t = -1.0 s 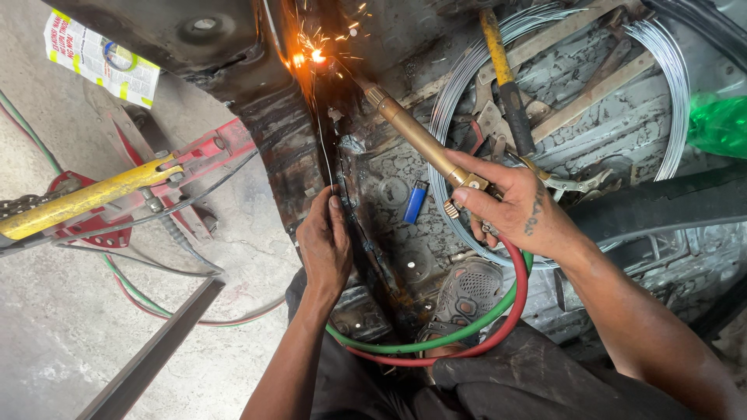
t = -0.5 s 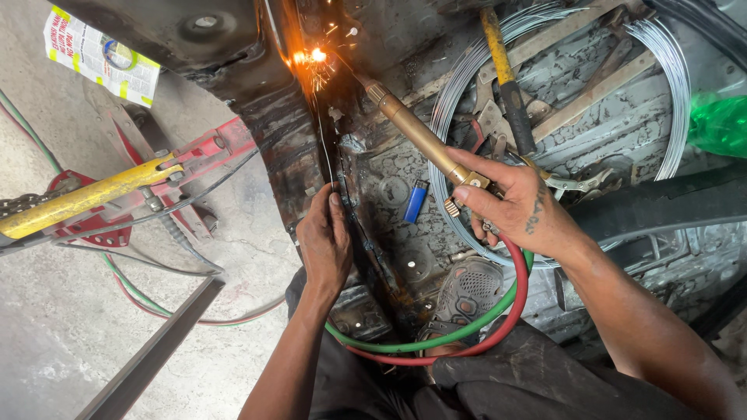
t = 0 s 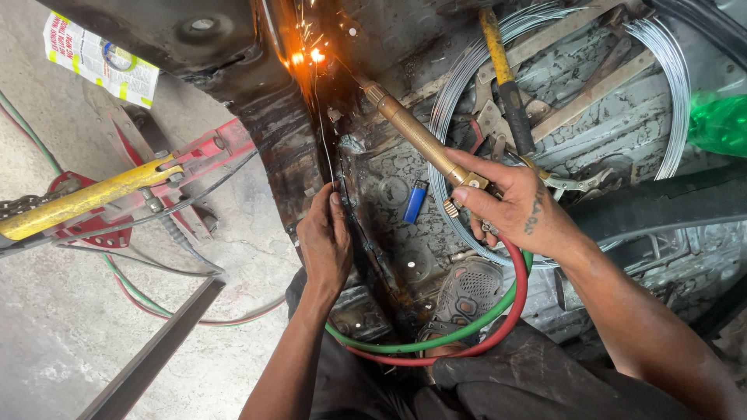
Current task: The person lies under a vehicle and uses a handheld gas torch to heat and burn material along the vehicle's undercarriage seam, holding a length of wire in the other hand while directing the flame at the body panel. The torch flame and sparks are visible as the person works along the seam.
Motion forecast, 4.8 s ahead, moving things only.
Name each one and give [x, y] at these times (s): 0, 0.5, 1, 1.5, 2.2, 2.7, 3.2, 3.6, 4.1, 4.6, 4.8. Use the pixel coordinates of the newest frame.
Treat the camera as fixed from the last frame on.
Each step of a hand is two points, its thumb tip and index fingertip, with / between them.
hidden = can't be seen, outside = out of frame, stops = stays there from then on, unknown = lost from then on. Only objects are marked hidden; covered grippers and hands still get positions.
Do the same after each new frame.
left hand: [334, 195]/[336, 183] [335, 193]/[336, 182] [335, 190]/[335, 181] [334, 188]/[336, 180] [335, 189]/[336, 179] [334, 187]/[336, 176] [334, 185]/[335, 175] [334, 184]/[335, 175] stops

